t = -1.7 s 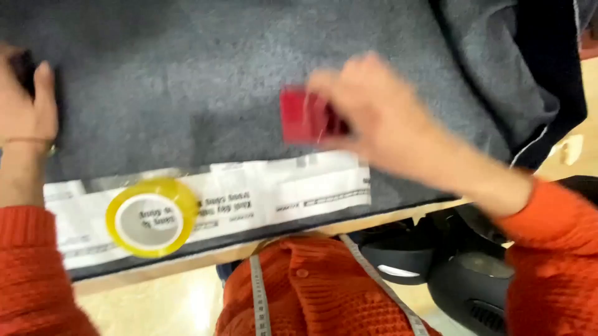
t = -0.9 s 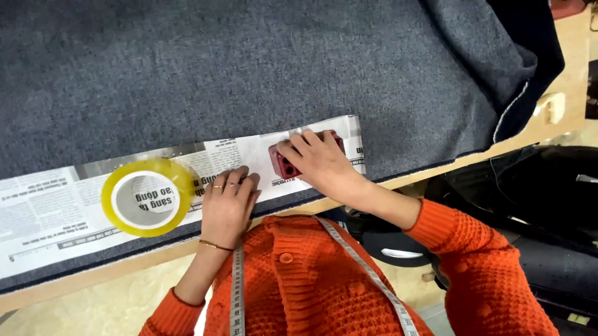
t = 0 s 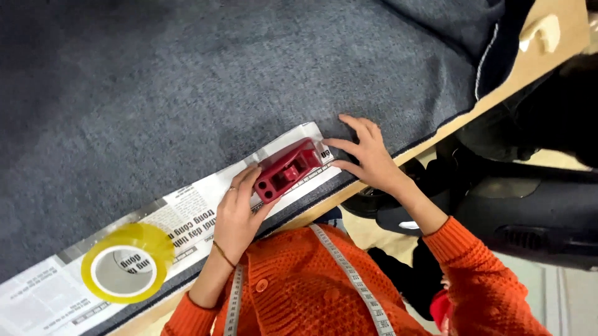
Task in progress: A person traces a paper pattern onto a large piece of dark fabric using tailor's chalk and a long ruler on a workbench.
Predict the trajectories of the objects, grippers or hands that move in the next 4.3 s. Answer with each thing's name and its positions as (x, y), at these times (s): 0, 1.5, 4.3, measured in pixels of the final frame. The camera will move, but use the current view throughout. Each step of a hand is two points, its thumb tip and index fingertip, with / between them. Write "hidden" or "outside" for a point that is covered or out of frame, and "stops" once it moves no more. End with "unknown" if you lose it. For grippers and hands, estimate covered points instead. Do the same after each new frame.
left hand: (279, 193)/(259, 166) (276, 211)/(249, 171) outside
right hand: (331, 162)/(326, 143) (341, 160)/(337, 132) outside

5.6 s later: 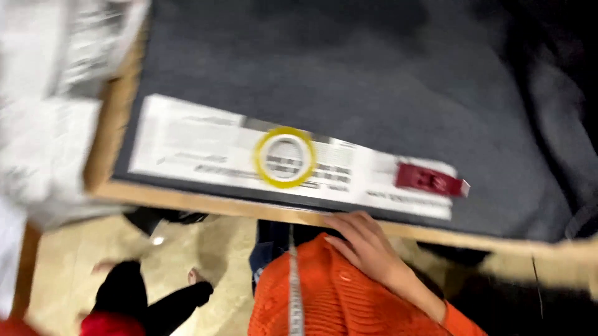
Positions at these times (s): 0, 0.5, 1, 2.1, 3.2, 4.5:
white tailor's chalk: hidden hidden outside (470, 213) (442, 209) (453, 160)
right hand: (329, 240)/(323, 219) (414, 208)/(423, 191) outside (472, 213)/(468, 207) (446, 220)/(444, 218) (453, 166)/(457, 162)

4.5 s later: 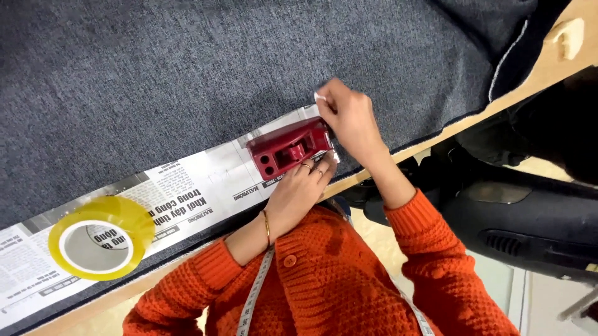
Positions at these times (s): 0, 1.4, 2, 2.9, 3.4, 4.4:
white tailor's chalk: (319, 97) (320, 104) (356, 146) (342, 149) (332, 150) hidden
left hand: (322, 191)/(331, 169) (297, 122)/(303, 124) (304, 132)/(324, 117) (320, 185)/(330, 156) stops
right hand: (322, 104)/(323, 98) (327, 106)/(323, 107) (355, 147)/(353, 136) (343, 154)/(342, 147) (333, 157)/(334, 155) (358, 189)/(356, 191)

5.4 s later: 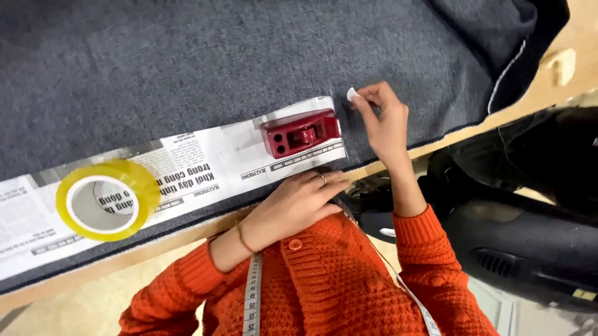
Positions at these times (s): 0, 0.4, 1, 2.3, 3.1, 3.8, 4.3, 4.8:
white tailor's chalk: (351, 94) (331, 92) (324, 79) (331, 102) (307, 102) (316, 90) (237, 121) (235, 130)
left hand: (338, 211)/(348, 183) (365, 142)/(333, 111) (362, 128)/(329, 107) (363, 129)/(324, 109) (367, 123)/(309, 110) (337, 128)/(293, 114) (249, 143)/(210, 137) (251, 150)/(245, 134)
right hand: (354, 96)/(357, 95) (334, 95)/(329, 90) (328, 81)/(327, 75) (336, 114)/(340, 105) (317, 102)/(312, 102) (320, 87)/(322, 86) (237, 123)/(231, 120) (237, 129)/(232, 135)

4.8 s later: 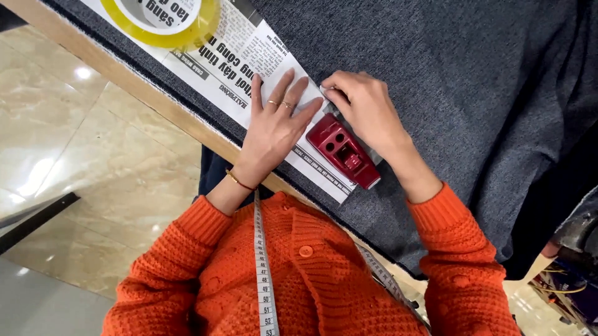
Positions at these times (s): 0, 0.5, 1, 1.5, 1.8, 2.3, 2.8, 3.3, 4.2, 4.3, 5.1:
white tailor's chalk: (324, 91) (347, 110) (328, 96) (336, 80) (367, 68) (344, 99) (336, 108) (371, 126) (380, 138) (373, 132) (363, 113)
left hand: (311, 117)/(319, 102) (312, 120)/(319, 101) (312, 120)/(319, 99) (300, 113)/(321, 99) (306, 112)/(320, 99) (314, 122)/(329, 109) (315, 122)/(330, 108) (316, 123)/(331, 108) (318, 123)/(331, 108) (319, 122)/(331, 109) (312, 121)/(324, 103)
right hand: (326, 92)/(318, 91) (353, 118)/(344, 117) (332, 99)/(329, 96) (344, 69)/(341, 81) (361, 68)/(372, 76) (346, 100)/(343, 96) (345, 110)/(341, 116) (377, 129)/(373, 130) (386, 142)/(381, 145) (380, 136)/(375, 138) (367, 116)/(361, 116)

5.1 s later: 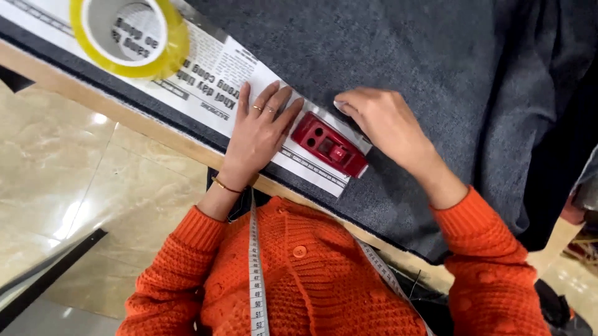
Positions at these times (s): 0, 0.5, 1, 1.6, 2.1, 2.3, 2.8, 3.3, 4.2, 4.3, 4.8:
white tailor's chalk: (338, 105) (301, 97) (292, 81) (281, 76) (242, 46) (245, 48) (210, 16) (222, 27) (252, 34) (254, 57) (210, 76)
left hand: (293, 121)/(301, 102) (281, 118)/(279, 88) (279, 118)/(279, 89) (276, 119)/(279, 87) (272, 116)/(269, 80) (259, 103)/(245, 59) (262, 107)/(243, 55) (260, 104)/(245, 60) (240, 134)/(245, 99) (227, 135)/(236, 107) (193, 123)/(205, 110)
right hand: (342, 107)/(336, 107) (304, 98)/(304, 98) (298, 90)/(286, 75) (288, 82)/(287, 87) (250, 50)/(248, 55) (254, 54)/(251, 55) (215, 21)/(221, 27) (231, 31)/(231, 40) (253, 38)/(256, 37) (262, 66)/(259, 58) (216, 76)/(214, 73)

